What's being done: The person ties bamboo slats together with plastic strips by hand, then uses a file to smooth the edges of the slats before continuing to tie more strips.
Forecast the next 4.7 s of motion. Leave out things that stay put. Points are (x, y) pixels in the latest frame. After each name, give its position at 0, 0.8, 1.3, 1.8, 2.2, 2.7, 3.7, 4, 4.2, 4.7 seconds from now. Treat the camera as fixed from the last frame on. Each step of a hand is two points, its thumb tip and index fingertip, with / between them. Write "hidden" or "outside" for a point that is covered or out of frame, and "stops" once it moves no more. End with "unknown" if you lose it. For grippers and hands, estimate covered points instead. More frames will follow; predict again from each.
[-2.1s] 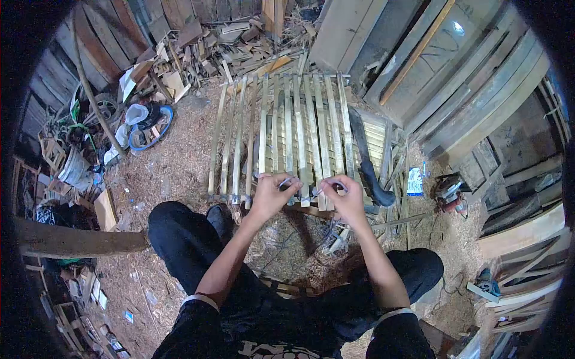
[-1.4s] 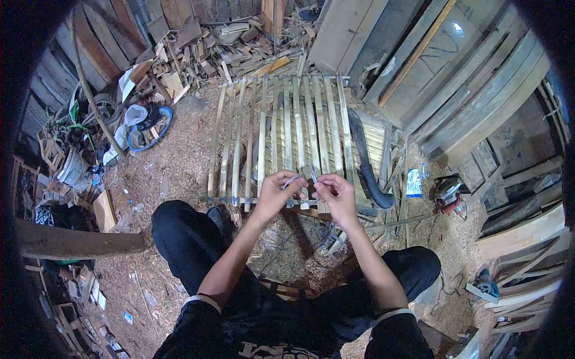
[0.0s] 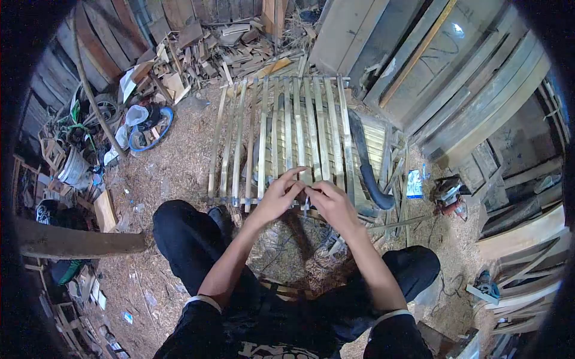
left hand: (301, 184)/(304, 169) (284, 178)/(272, 163) (281, 188)/(275, 173) (284, 187)/(276, 164) (306, 197)/(304, 172) (308, 183)/(307, 165) (299, 199)/(301, 174) (299, 201)/(298, 172) (298, 201)/(294, 170) (296, 198)/(288, 174)
right hand: (313, 199)/(306, 190) (320, 203)/(317, 200) (328, 202)/(330, 201) (328, 187)/(324, 187) (311, 191)/(310, 192) (306, 197)/(304, 198) (318, 199)/(316, 191) (322, 188)/(318, 189) (313, 193)/(311, 191) (313, 195)/(312, 193)

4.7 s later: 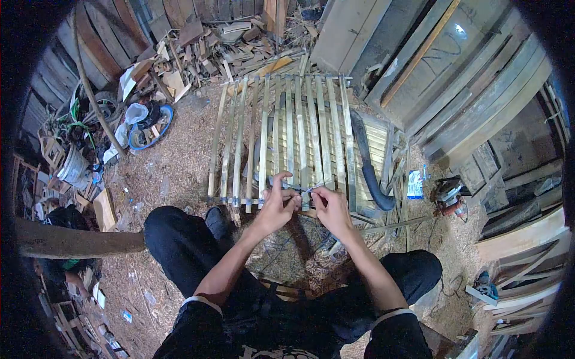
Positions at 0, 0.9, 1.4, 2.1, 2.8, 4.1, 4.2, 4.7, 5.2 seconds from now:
thin grey plastic tying strip: (305, 191) (304, 207) (305, 201) (303, 196) (302, 202) stops
left hand: (298, 198)/(290, 175) (303, 198)/(291, 164) (299, 197)/(302, 177) (283, 188)/(277, 166) (260, 188)/(251, 176) (298, 206)/(300, 201) (292, 206)/(298, 201) (294, 205)/(298, 200) (297, 204)/(299, 200)
right hand: (314, 195)/(314, 194) (313, 199)/(310, 196) (310, 202)/(311, 197) (318, 204)/(322, 200) (334, 212)/(339, 212) (315, 209)/(318, 207) (314, 210)/(318, 208) (315, 207)/(318, 205) (317, 206)/(319, 203)

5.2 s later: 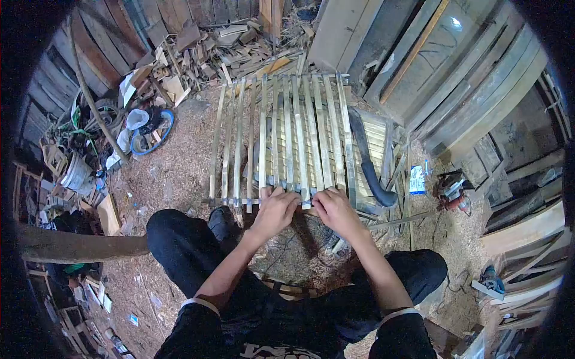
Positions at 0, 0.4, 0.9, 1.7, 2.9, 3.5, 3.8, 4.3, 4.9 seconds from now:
machete with black handle: (366, 160) (366, 160) (366, 160) (366, 160) (367, 155) (354, 180) (351, 199) (346, 208) (338, 198)
left hand: (297, 202)/(298, 199) (297, 203)/(298, 201) (296, 192)/(296, 189) (304, 192)/(301, 185) (301, 199)/(303, 195) (301, 195)/(304, 191) (302, 192)/(304, 187) (309, 192)/(308, 186) (310, 189)/(308, 184)

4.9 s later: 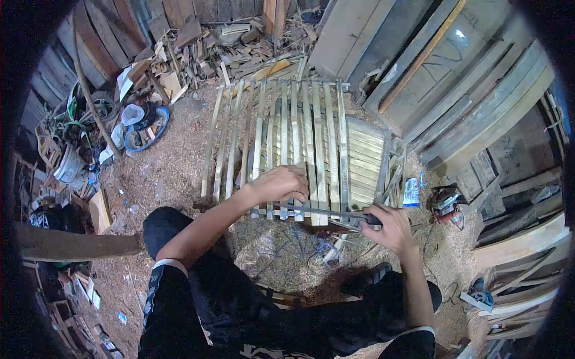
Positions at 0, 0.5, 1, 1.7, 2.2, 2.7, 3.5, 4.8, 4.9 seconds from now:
left hand: (305, 202)/(303, 197) (302, 200)/(302, 196) (303, 201)/(301, 197) (305, 203)/(303, 198) (304, 202)/(302, 196) (306, 202)/(304, 196) (303, 199)/(301, 195) (297, 193)/(301, 191) (296, 193)/(301, 191)
right hand: (365, 227)/(367, 214) (373, 220)/(379, 214) (367, 221)/(375, 216) (366, 222)/(373, 217) (364, 225)/(369, 219) (362, 223)/(368, 219) (365, 224)/(372, 219) (370, 220)/(376, 213) (372, 218)/(379, 213)

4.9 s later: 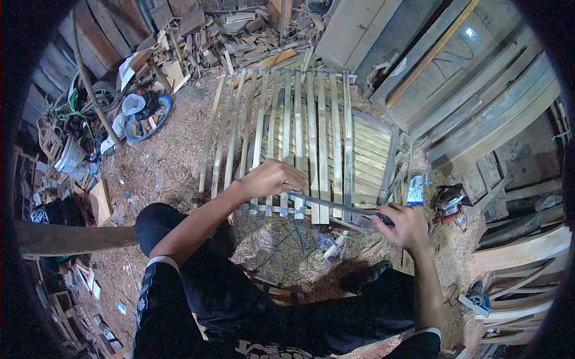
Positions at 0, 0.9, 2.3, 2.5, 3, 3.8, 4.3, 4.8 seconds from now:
machete with black handle: (340, 206) (338, 212) (334, 214) (333, 214) (345, 182) (350, 175) (353, 183) (353, 183)
thin grey plastic tying strip: (298, 197) (299, 195) (300, 193) (299, 190) (273, 197) (303, 228) (308, 233) (306, 223)
left hand: (297, 189)/(303, 188) (294, 184)/(303, 184) (295, 180)/(310, 184) (297, 176)/(310, 180) (269, 190)/(272, 175) (310, 210)/(316, 212) (308, 236)/(312, 233) (288, 219)/(291, 202)
right hand: (376, 220)/(383, 214) (372, 224)/(378, 217) (368, 228)/(372, 221) (368, 230)/(373, 223) (363, 210)/(373, 208) (352, 195)/(364, 179) (311, 240)/(311, 232) (316, 230)/(316, 219)

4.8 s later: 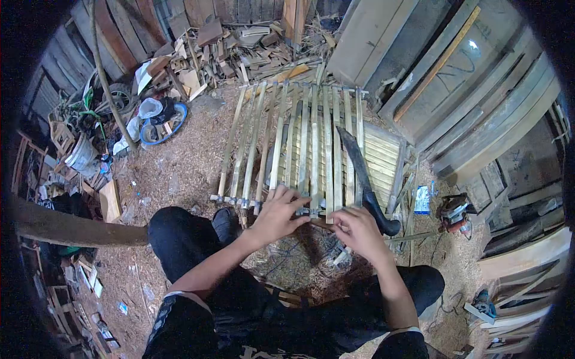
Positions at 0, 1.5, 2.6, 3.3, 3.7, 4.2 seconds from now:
thin grey plastic tying strip: (323, 222) (317, 212) stops
right hand: (333, 228)/(333, 217) (322, 214)/(323, 209) (317, 213)/(320, 208) (316, 216)/(319, 212) (316, 214)/(321, 209) (320, 218)/(323, 213)

